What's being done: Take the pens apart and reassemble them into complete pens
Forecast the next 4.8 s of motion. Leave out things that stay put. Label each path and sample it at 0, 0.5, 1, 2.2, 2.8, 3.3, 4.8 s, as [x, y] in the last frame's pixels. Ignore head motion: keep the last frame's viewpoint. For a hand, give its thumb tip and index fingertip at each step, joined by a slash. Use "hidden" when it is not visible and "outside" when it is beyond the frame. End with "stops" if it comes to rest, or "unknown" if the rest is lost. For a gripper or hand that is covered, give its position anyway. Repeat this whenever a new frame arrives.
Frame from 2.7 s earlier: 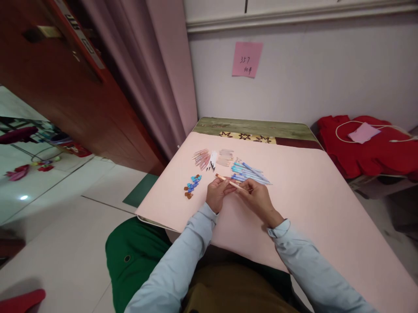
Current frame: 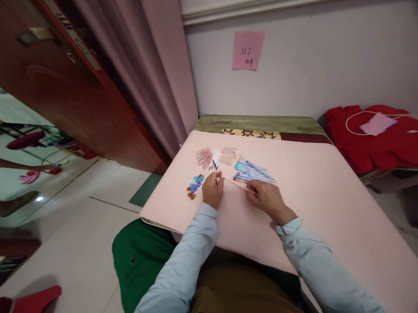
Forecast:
peach pen barrel: [242, 187] [241, 187] [242, 182] [242, 184] [243, 185] [243, 184] [235, 181]
peach pen cap with brown top: [218, 176] [217, 173] [215, 175] [214, 175] [214, 174] [214, 174] [202, 174]
left hand: [222, 178]/[223, 178] [222, 179]/[216, 165] [219, 178]/[215, 167] [219, 177]/[206, 164] [219, 177]/[213, 168] [217, 177]/[210, 165] [207, 174]/[199, 167]
right hand: [251, 192]/[252, 193] [251, 191]/[251, 193] [254, 189]/[257, 193] [250, 189]/[255, 191] [251, 188]/[254, 191] [251, 187]/[253, 187] [235, 179]/[233, 170]

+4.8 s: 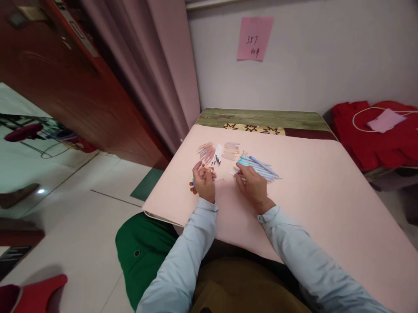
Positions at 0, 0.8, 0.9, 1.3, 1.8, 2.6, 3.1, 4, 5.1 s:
peach pen barrel: [239, 177] [259, 191] [259, 191] [246, 180] [247, 181] [271, 187] [256, 187] [256, 187] hidden
peach pen cap with brown top: [205, 169] [207, 180] [207, 179] [205, 180] stops
blue pen barrel: hidden hidden hidden hidden hidden hidden [258, 176] [253, 178] [237, 180]
white pen refill: hidden hidden hidden hidden hidden [228, 173] [218, 170] [221, 175] [221, 175]
left hand: [210, 168]/[202, 162] [209, 185]/[204, 180] [209, 183]/[205, 179] [206, 179]/[202, 177] [233, 180]/[229, 179] [229, 184]/[227, 187] [215, 181]/[213, 181] [238, 186]/[237, 187] [234, 171]/[234, 174]
right hand: [238, 174]/[237, 165] [229, 180]/[231, 183] [230, 181]/[231, 181] [255, 183]/[256, 183] [259, 187]/[260, 188] [276, 189]/[275, 188] [265, 183]/[264, 180] [260, 180]/[263, 182] [237, 183]/[238, 188]

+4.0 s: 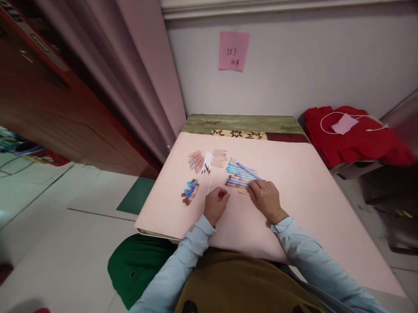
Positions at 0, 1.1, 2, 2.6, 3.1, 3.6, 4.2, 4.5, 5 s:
blue pen barrel: [242, 185] [228, 191] [227, 186] [228, 187] [234, 186] [235, 183] [235, 181] [238, 179] [235, 183]
blue pen cap: hidden [214, 180] [213, 180] [210, 179] [212, 182] [215, 181] [209, 177] [201, 172] [203, 185]
left hand: [229, 195]/[228, 195] [224, 183]/[224, 184] [223, 180]/[222, 184] [220, 178]/[220, 183] [219, 184]/[215, 183] [221, 186]/[215, 173] [215, 181]/[207, 172] [208, 175]/[201, 173] [207, 191]/[204, 184]
right hand: [248, 187]/[250, 188] [227, 194]/[228, 198] [228, 188]/[230, 195] [230, 190]/[232, 191] [235, 187]/[236, 185] [236, 184]/[237, 182] [238, 182]/[238, 180] [240, 181]/[241, 178] [236, 185]/[236, 182]

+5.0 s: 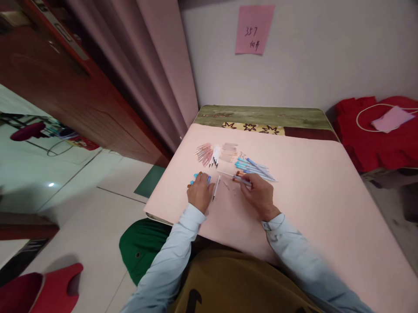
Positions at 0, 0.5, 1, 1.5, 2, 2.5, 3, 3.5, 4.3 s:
blue pen barrel: [242, 180] [246, 182] [245, 178] [246, 177] [255, 174] [245, 176] [239, 180] [231, 178] [231, 178]
pink pen barrel: hidden hidden hidden hidden hidden hidden [248, 185] [248, 185] [243, 198]
white pen refill: [216, 187] [217, 184] [218, 182] [216, 180] [215, 178] stops
left hand: [212, 184]/[210, 177] [224, 185]/[226, 185] [215, 193]/[214, 186] [219, 184]/[222, 179] [218, 184]/[225, 180] [212, 191]/[213, 186] [213, 193]/[216, 188] [217, 192]/[221, 188] [235, 181]/[236, 182]
right hand: [243, 182]/[243, 179] [242, 185]/[242, 182] [243, 179]/[244, 178] [246, 177]/[247, 176] [254, 174]/[255, 173] [243, 175]/[243, 174] [262, 185]/[261, 186] [259, 186]/[261, 188] [244, 191]/[237, 204]

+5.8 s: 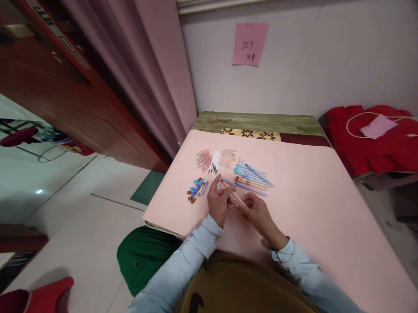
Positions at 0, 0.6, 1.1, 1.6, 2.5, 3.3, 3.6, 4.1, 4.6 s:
pink pen barrel: [239, 200] [241, 199] [248, 196] [248, 199] [246, 197] [241, 200] stops
pink pen cap with brown top: [222, 182] [218, 178] [219, 181] [207, 185] [205, 190] [205, 190] [205, 190] hidden hidden
left hand: [233, 187]/[219, 175] [226, 183]/[215, 172] [226, 183]/[219, 175] [209, 189]/[206, 187] [222, 195]/[226, 189] [237, 190]/[237, 184] [232, 187]/[233, 184] [231, 188]/[230, 186] [232, 191]/[232, 187]
right hand: [236, 201]/[241, 205] [242, 202]/[246, 203] [248, 196]/[250, 197] [247, 199]/[249, 198] [249, 199]/[249, 194] [247, 204]/[246, 207] [242, 200]/[239, 212] [236, 203]/[234, 208] [240, 200]/[238, 212]

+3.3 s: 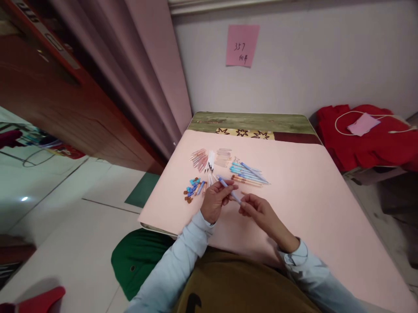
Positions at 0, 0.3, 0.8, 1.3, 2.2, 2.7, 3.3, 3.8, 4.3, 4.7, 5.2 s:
lavender-blue pen barrel: [236, 197] [235, 200] [232, 196] [233, 197] [234, 196] [231, 194] [241, 194] [242, 192] [238, 188] [243, 190] [249, 193]
lavender-blue pen cap: [223, 182] [221, 179] [218, 182] [221, 180] [219, 182] [217, 181] [214, 178] [216, 178] [217, 176] [218, 179] [220, 177]
left hand: [233, 187]/[233, 182] [227, 185]/[229, 182] [227, 186]/[226, 184] [228, 188]/[228, 185] [228, 186]/[227, 185] [227, 186]/[226, 184] [222, 183]/[217, 181] [220, 185]/[214, 172] [221, 183]/[214, 170] [222, 184]/[214, 171] [222, 183]/[219, 179]
right hand: [243, 201]/[242, 204] [238, 197]/[235, 209] [232, 200]/[230, 206] [236, 197]/[234, 210] [237, 193]/[234, 204] [234, 195]/[234, 203] [240, 195]/[240, 195] [243, 194]/[241, 190] [243, 193]/[240, 187] [245, 194]/[243, 189] [249, 197]/[249, 194]

